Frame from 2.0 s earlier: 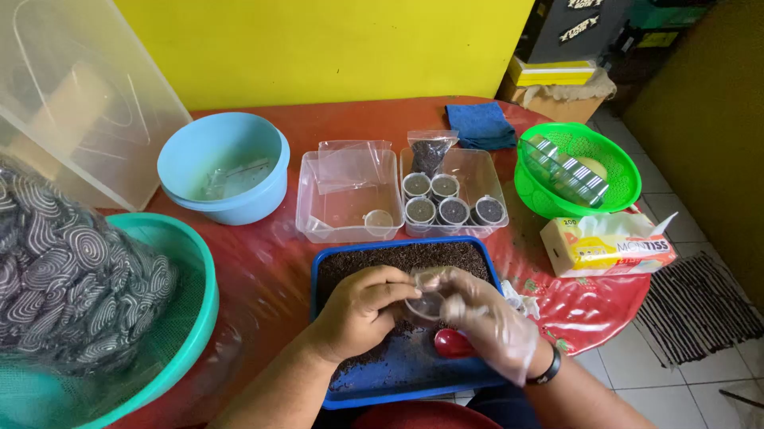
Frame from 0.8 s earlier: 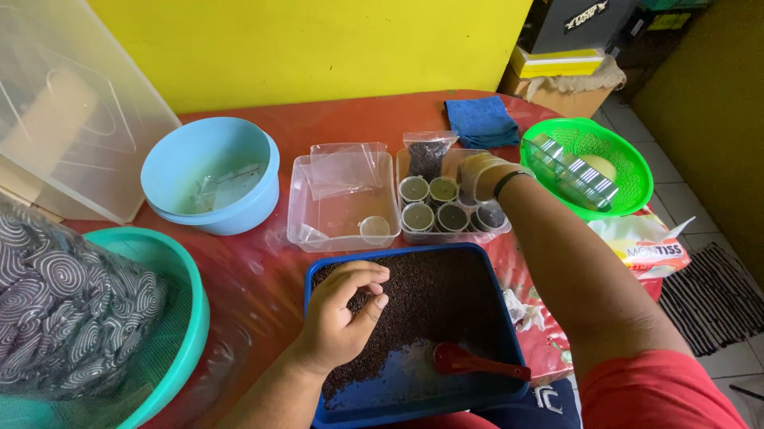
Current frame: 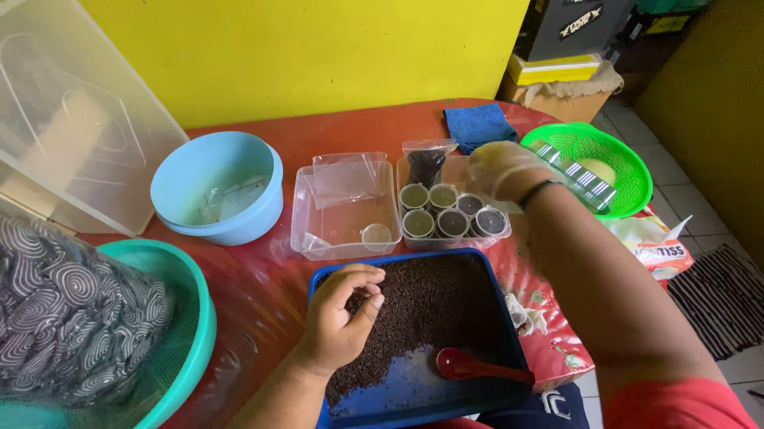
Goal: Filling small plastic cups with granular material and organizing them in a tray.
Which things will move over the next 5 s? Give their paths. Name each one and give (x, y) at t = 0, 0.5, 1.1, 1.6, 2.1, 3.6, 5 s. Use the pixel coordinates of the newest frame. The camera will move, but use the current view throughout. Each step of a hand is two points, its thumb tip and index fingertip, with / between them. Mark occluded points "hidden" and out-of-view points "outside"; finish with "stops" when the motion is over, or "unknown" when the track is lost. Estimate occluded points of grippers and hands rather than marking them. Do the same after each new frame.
small clear plastic cup with hinged lid: (314, 244) hidden hidden (351, 224) (422, 358) (438, 383) (431, 367)
crumpled white tissue: (525, 316) (525, 316) (525, 316) (525, 316) (525, 316) (520, 317) (436, 348)
left hand: (380, 293)/(381, 279) (332, 238)/(331, 221) (327, 245)/(311, 231) (363, 247)/(344, 198) (435, 377)/(417, 346) (462, 418)/(436, 363) (444, 386)/(441, 341)
right hand: (475, 176)/(486, 184) (557, 310)/(551, 297) (539, 316)/(535, 306) (544, 313)/(540, 308) (475, 390)/(471, 351) (543, 319)/(527, 299) (449, 369)/(434, 366)

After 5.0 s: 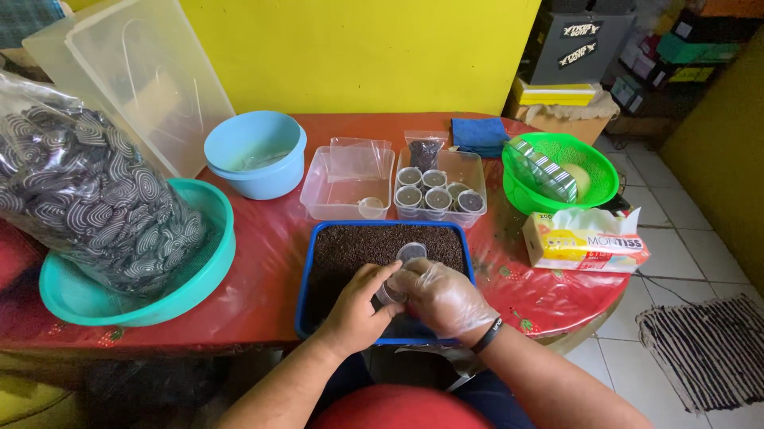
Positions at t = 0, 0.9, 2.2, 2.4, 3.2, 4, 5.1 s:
small clear plastic cup with hinged lid: (393, 287) (391, 285) (399, 286) (401, 289) (388, 292) (360, 276) (357, 276)
red plastic spoon: (435, 309) (435, 309) (435, 309) (435, 309) (435, 309) (427, 306) (386, 304)
crumpled white tissue: (403, 284) (400, 283) (404, 285) (404, 289) (505, 270) (493, 289) (493, 289)
left hand: (402, 305)/(401, 262) (399, 299)/(397, 261) (407, 308)/(398, 266) (404, 304)/(403, 272) (399, 306)/(380, 282) (372, 290)/(357, 256) (367, 291)/(357, 257)
right hand: (407, 291)/(395, 285) (404, 290)/(396, 287) (406, 280)/(402, 280) (395, 300)/(393, 307) (494, 271)/(501, 269) (448, 321)/(439, 297) (405, 315)/(397, 295)

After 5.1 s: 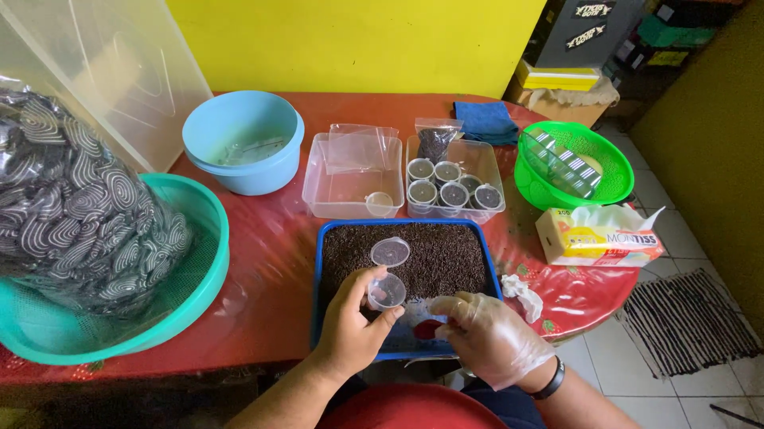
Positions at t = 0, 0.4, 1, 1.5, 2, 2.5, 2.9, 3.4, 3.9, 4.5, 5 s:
small clear plastic cup with hinged lid: (386, 292) (387, 292) (389, 293) (401, 301) (402, 303) (404, 304) (401, 304) (402, 307) (402, 307) (402, 305) (399, 301)
red plastic spoon: (431, 329) (452, 328) (454, 312) (459, 303) (459, 301) (458, 319) (471, 327) (468, 317) (460, 331) (450, 349) (442, 332)
left hand: (397, 308)/(384, 270) (399, 309)/(387, 272) (399, 310)/(389, 273) (409, 321)/(401, 281) (410, 321)/(405, 288) (414, 327)/(405, 288) (410, 322)/(403, 290) (411, 324)/(403, 291) (413, 327)/(406, 291) (413, 321)/(404, 287) (411, 318)/(400, 283)
right hand: (438, 331)/(431, 310) (444, 330)/(426, 323) (452, 320)/(448, 317) (450, 311)/(447, 304) (451, 307)/(446, 297) (456, 334)/(446, 320) (467, 329)/(460, 323) (460, 311)/(456, 305) (460, 332)/(445, 318) (439, 325)/(441, 329) (436, 309)/(436, 310)

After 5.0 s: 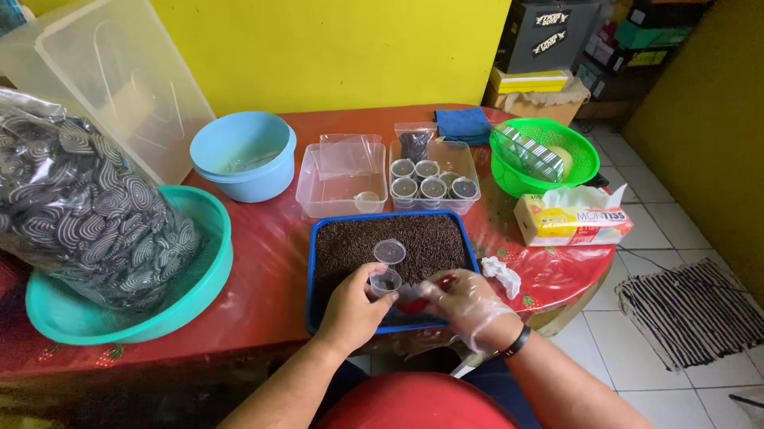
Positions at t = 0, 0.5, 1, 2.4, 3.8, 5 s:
red plastic spoon: (420, 302) (426, 279) (431, 278) (435, 284) (441, 286) (432, 285)
right hand: (417, 287)/(420, 289) (430, 276)/(430, 282) (432, 276)/(432, 277) (433, 287)/(431, 281) (442, 293)/(439, 284) (433, 294)/(431, 283)

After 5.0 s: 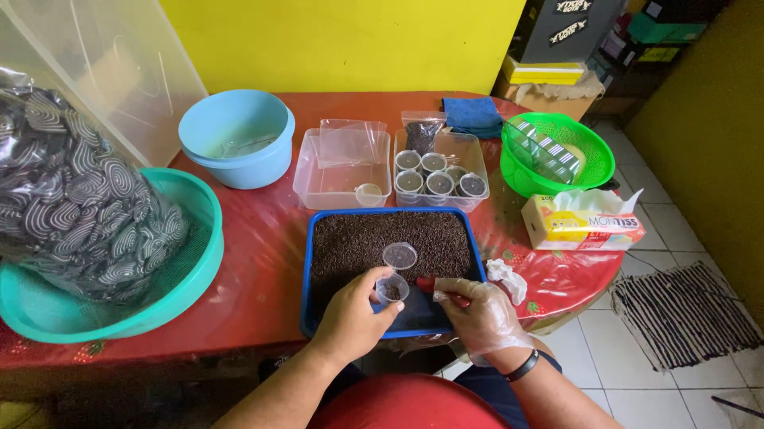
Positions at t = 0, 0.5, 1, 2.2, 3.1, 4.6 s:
right hand: (439, 298)/(436, 286) (449, 297)/(442, 288) (443, 295)/(437, 287) (456, 290)/(449, 279) (453, 286)/(449, 280) (445, 321)/(439, 313)

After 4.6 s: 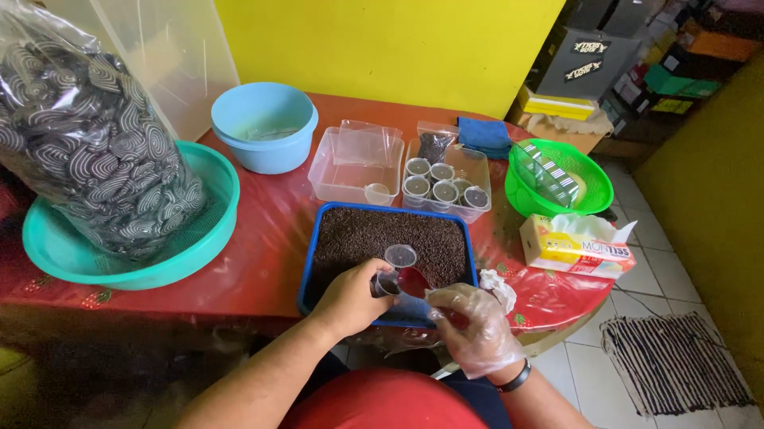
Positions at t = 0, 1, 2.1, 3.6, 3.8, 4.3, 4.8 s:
red plastic spoon: (425, 291) (466, 292) (459, 293) (459, 284) (445, 278) (448, 299) (452, 285)
right hand: (433, 311)/(428, 302) (471, 301)/(468, 291) (461, 298)/(461, 288) (464, 295)/(464, 283) (451, 293)/(447, 283) (453, 307)/(452, 298) (456, 293)/(455, 283)

